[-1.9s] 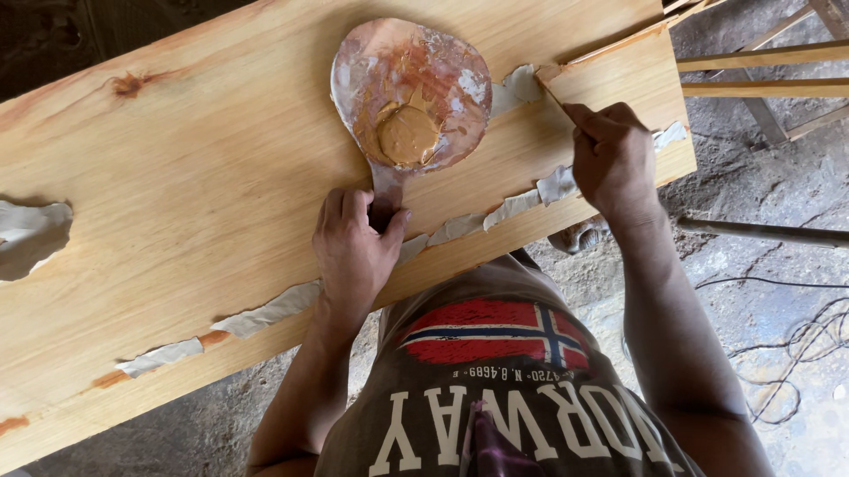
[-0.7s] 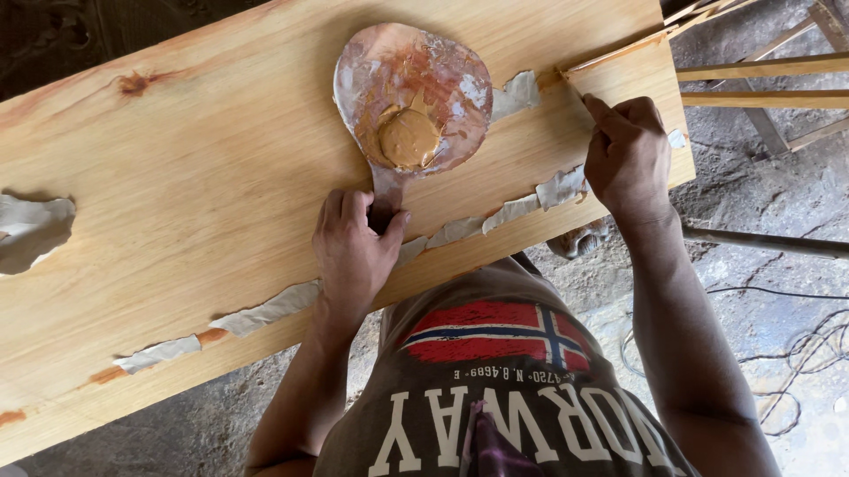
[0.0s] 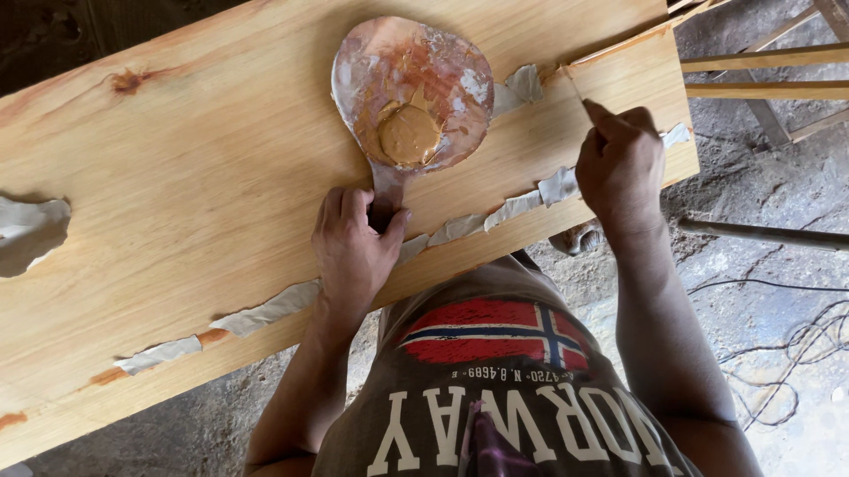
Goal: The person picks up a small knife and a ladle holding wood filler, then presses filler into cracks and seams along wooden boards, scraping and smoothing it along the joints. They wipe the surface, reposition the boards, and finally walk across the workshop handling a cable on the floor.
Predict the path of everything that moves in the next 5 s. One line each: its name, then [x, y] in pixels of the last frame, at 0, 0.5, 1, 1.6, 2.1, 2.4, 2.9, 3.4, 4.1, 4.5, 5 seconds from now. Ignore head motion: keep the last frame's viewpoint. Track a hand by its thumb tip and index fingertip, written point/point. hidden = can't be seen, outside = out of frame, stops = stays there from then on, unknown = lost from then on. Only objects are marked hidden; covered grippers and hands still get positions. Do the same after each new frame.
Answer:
round paddle with wood filler: [410, 105] [409, 105] [410, 105] [410, 105] [409, 105] [408, 103] [408, 104] [408, 107] [402, 108] [403, 118] [464, 228]
small knife: [589, 106] [572, 107] [573, 109] [611, 79] [616, 84] [682, 41] [681, 87] [676, 108] [668, 172] [767, 93] outside
left hand: [405, 213]/[374, 201] [406, 213]/[374, 199] [406, 213]/[374, 200] [405, 213]/[373, 200] [410, 218]/[372, 200] [405, 215]/[372, 201] [407, 215]/[373, 201] [408, 215]/[374, 202] [393, 208]/[369, 209] [435, 214]/[416, 229] [539, 281]/[536, 304]
right hand: [595, 127]/[583, 100] [590, 131]/[577, 103] [597, 132]/[583, 111] [637, 83]/[614, 77] [666, 83]/[632, 75] [721, 39]/[689, 42] [714, 105]/[697, 81] [695, 120]/[692, 100] [682, 184]/[679, 167] [774, 108]/[772, 91] outside

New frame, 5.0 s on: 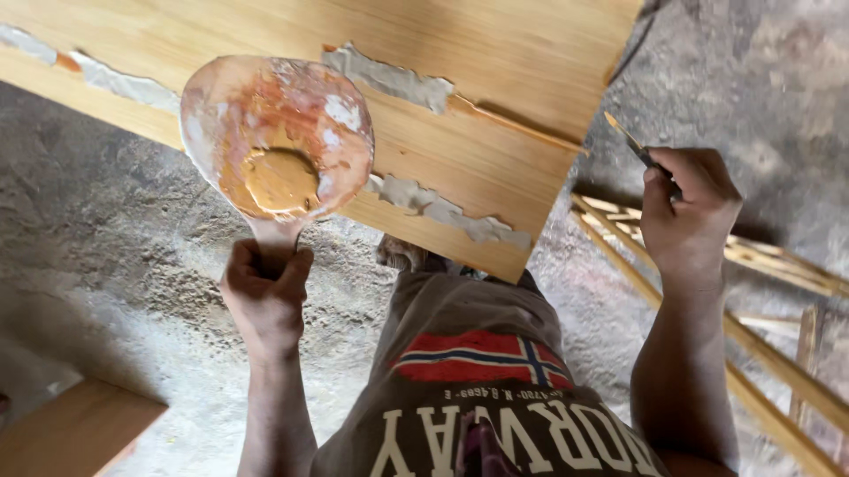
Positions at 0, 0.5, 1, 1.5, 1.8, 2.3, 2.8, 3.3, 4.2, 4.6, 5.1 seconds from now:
round paddle with wood filler: [277, 148] [348, 208] [393, 215] [399, 235] [516, 240] [585, 244] [586, 223] [636, 213] [604, 234] stops
small knife: [646, 156] [618, 72] [497, 42] [443, 37] [438, 21] [520, 43] [464, 93] [419, 76] [384, 32] [410, 34] [385, 34]
left hand: [305, 249]/[283, 261] [409, 281]/[395, 299] [468, 272]/[456, 291] [495, 240]/[496, 263] [611, 203]/[617, 226] [661, 199]/[666, 215] [656, 162]/[666, 180] [686, 132]/[696, 146] [672, 171]/[675, 188] [669, 179]/[672, 195] [673, 178]/[673, 197]
right hand: [661, 171]/[657, 157] [643, 68]/[625, 59] [516, 24]/[493, 33] [455, 14]/[445, 29] outside/[424, 15] [516, 17]/[523, 49] [466, 92]/[483, 114] [423, 74]/[437, 94] [386, 33]/[393, 48] [415, 35]/[423, 55] [381, 32]/[392, 51]

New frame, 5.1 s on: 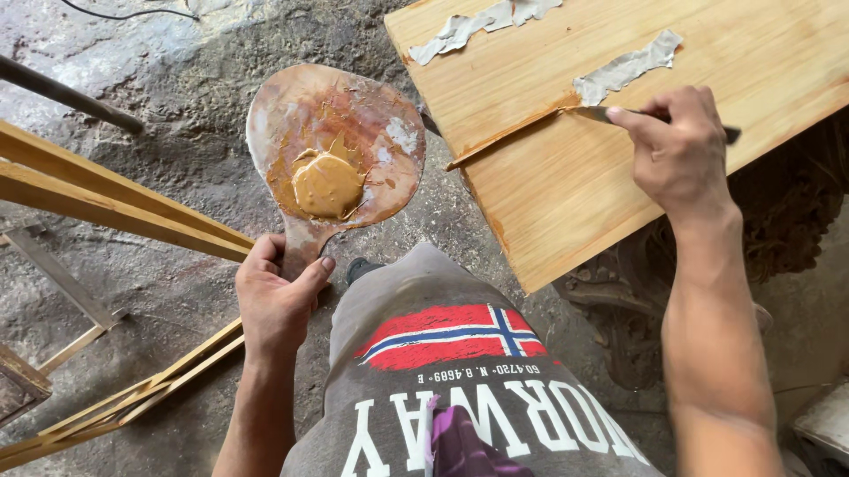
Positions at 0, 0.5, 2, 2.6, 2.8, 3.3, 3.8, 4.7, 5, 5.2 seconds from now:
round paddle with wood filler: [333, 156] [338, 161] [307, 172] [315, 178] [320, 175] [316, 176] [325, 173] [335, 170] [338, 170] [343, 170]
small knife: [630, 119] [591, 146] [550, 150] [546, 170] [550, 153] [532, 189] [547, 172] [570, 151] [629, 147] [604, 158]
left hand: [329, 259]/[309, 251] [330, 260]/[313, 252] [309, 274]/[289, 274] [316, 281]/[295, 279] [317, 277]/[297, 275] [314, 273]/[297, 270] [321, 273]/[303, 271] [324, 270]/[307, 262] stops
right hand: [634, 118]/[614, 117] [602, 158]/[600, 138] [556, 151]/[516, 151] [543, 179]/[519, 173] [541, 159]/[525, 158] [547, 183]/[537, 176] [552, 169]/[550, 160] [577, 151]/[572, 141] [630, 158]/[630, 136] [612, 167]/[607, 150]

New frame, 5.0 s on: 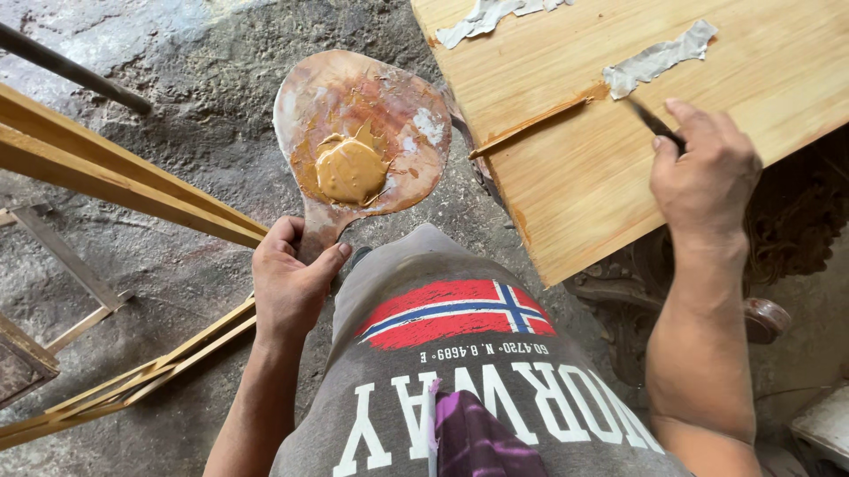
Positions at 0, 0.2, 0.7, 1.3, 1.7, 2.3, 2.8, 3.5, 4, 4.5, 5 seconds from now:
round paddle with wood filler: [358, 143] [364, 143] [371, 148] [358, 142] [363, 140] [364, 144] [345, 151] [329, 159] [339, 159] [324, 115] outside
small knife: [659, 127] [632, 138] [637, 142] [640, 133] [616, 140] [641, 130] [576, 145] [588, 151] [554, 157] [618, 49] [654, 126]
left hand: [345, 245]/[326, 238] [348, 243]/[329, 239] [353, 248]/[336, 242] [344, 242]/[325, 238] [346, 241]/[328, 235] [346, 245]/[329, 239] [334, 249]/[314, 249] [308, 251]/[289, 249] [307, 248]/[287, 245] [314, 217]/[295, 210] [375, 23]/[354, 13]
right hand: [659, 139]/[661, 116] [640, 148]/[636, 130] [640, 161]/[635, 143] [645, 145]/[637, 130] [622, 155]/[614, 135] [644, 141]/[634, 120] [586, 155]/[540, 147] [598, 158]/[573, 150] [558, 164]/[532, 155] [614, 62]/[584, 68] [672, 138]/[657, 121]

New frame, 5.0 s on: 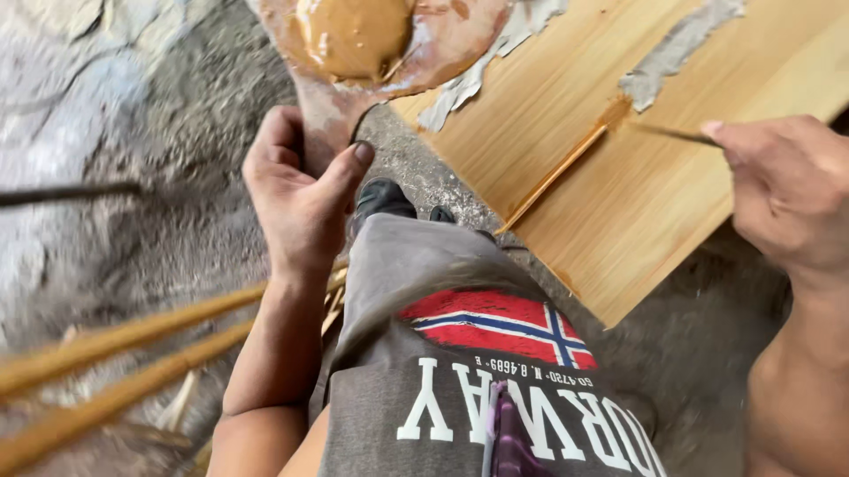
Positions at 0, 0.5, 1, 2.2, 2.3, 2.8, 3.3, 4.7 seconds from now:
round paddle with wood filler: [365, 33] [398, 7] outside outside outside [498, 8] [593, 98] outside
small knife: [703, 139] [583, 178] hidden [649, 226] [660, 227] [634, 239] [599, 216] [631, 192]
left hand: [359, 150]/[330, 142] [369, 86]/[342, 65] [394, 95]/[372, 71] [401, 109]/[382, 90] [399, 106]/[381, 86] [410, 120]/[394, 96] [474, 179]/[455, 154] [414, 111]/[393, 94]
right hand: [727, 149]/[706, 136] [613, 204]/[560, 197] unknown

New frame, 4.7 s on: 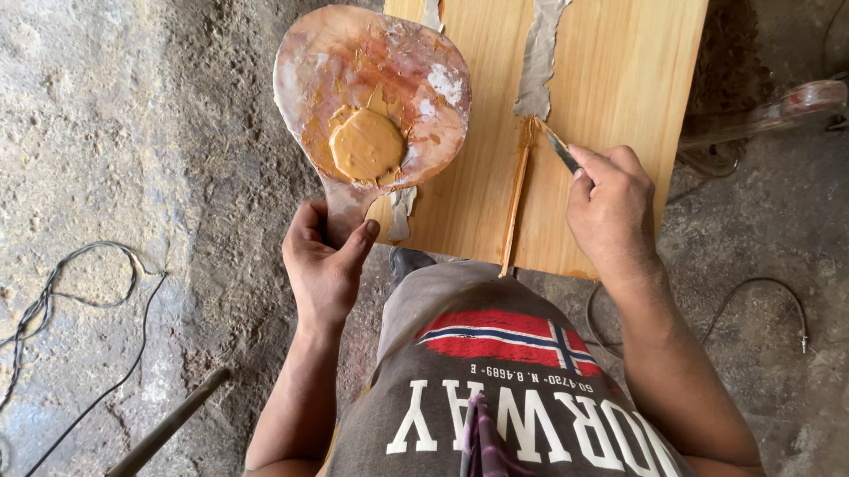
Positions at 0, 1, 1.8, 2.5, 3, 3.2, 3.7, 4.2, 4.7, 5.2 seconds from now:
round paddle with wood filler: [370, 110] [372, 109] [368, 112] [358, 114] [345, 99] [306, 76] [145, 18] outside outside outside
small knife: [570, 162] [568, 154] [567, 184] [597, 199] [628, 184] [567, 160] [481, 156] [505, 113] outside outside
left hand: [370, 221]/[349, 218] [371, 221]/[348, 218] [368, 223]/[345, 217] [356, 225]/[333, 219] [342, 215]/[320, 210] [293, 191]/[270, 188] [124, 128]/[101, 123] outside outside outside
right hand: [582, 172]/[573, 146] [577, 179]/[569, 151] [575, 206]/[565, 182] [603, 212]/[591, 190] [634, 196]/[626, 170] [576, 167]/[573, 149] [483, 163]/[484, 144] [510, 122]/[519, 108] outside outside

